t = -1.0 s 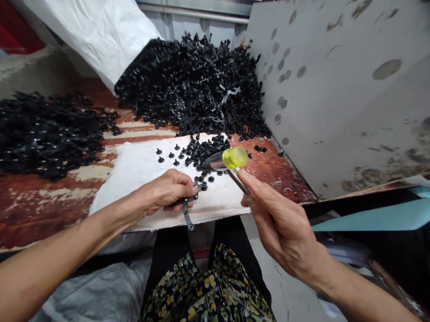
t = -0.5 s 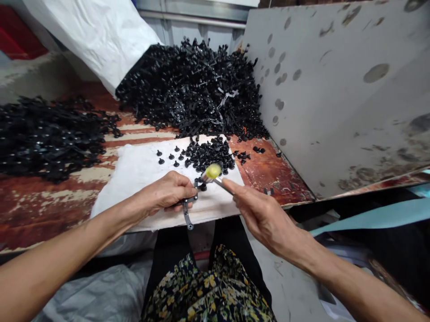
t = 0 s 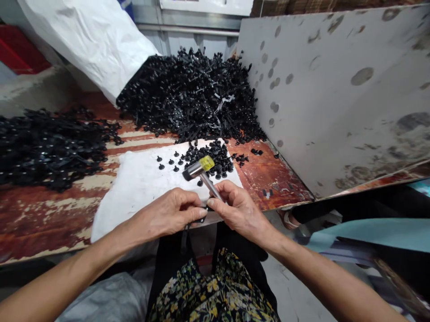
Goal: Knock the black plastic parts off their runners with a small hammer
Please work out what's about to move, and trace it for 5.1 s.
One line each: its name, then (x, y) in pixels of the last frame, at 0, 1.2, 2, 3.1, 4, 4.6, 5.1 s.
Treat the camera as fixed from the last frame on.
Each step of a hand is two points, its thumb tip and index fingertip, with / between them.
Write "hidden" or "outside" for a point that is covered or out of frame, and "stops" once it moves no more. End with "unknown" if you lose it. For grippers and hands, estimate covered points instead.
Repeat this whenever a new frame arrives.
small hammer with yellow-tipped head: (208, 182) (235, 176) (223, 181) (211, 182) (238, 180) stops
black plastic runner piece: (191, 220) (187, 184) (186, 182) (186, 185) (203, 200) stops
left hand: (207, 211)/(199, 215) (190, 180)/(187, 185) (192, 178)/(187, 179) (189, 176)/(186, 181) (215, 188)/(198, 196) (212, 185)/(198, 194) (212, 185)/(198, 194)
right hand: (208, 198)/(212, 197) (230, 188)/(234, 192) (230, 192)/(223, 182) (231, 196)/(212, 175) (246, 193)/(237, 175) stops

